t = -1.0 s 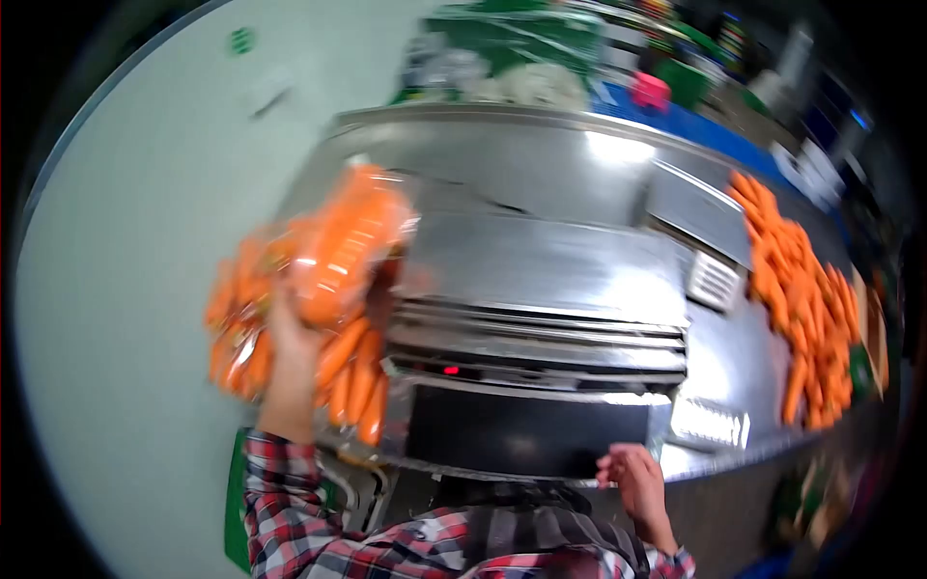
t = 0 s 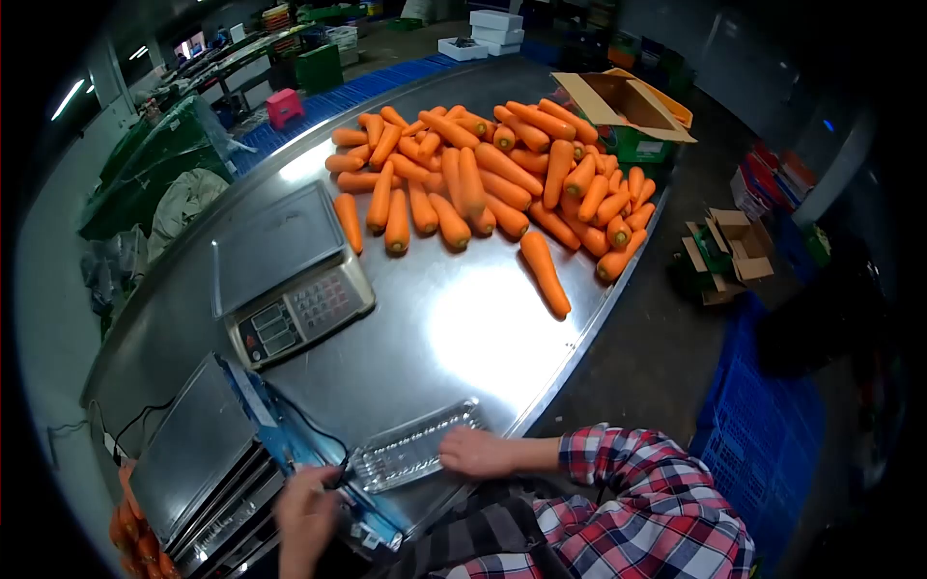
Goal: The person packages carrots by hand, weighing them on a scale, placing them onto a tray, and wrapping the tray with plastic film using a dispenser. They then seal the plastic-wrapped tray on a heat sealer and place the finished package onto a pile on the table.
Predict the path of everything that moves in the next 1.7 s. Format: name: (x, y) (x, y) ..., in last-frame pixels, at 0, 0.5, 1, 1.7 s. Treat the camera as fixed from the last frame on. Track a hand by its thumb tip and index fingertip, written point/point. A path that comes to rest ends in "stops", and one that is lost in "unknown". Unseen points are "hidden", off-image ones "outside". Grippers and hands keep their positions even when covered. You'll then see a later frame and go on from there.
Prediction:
clear plastic tray: (416, 446) (460, 423) (451, 421) (403, 353)
left hand: (340, 496)/(329, 475) (461, 479)/(456, 459) (452, 478)/(443, 466) (415, 396)/(413, 382)
right hand: (458, 468)/(448, 460) (501, 426)/(496, 421) (496, 444)/(500, 431) (503, 177)/(522, 170)

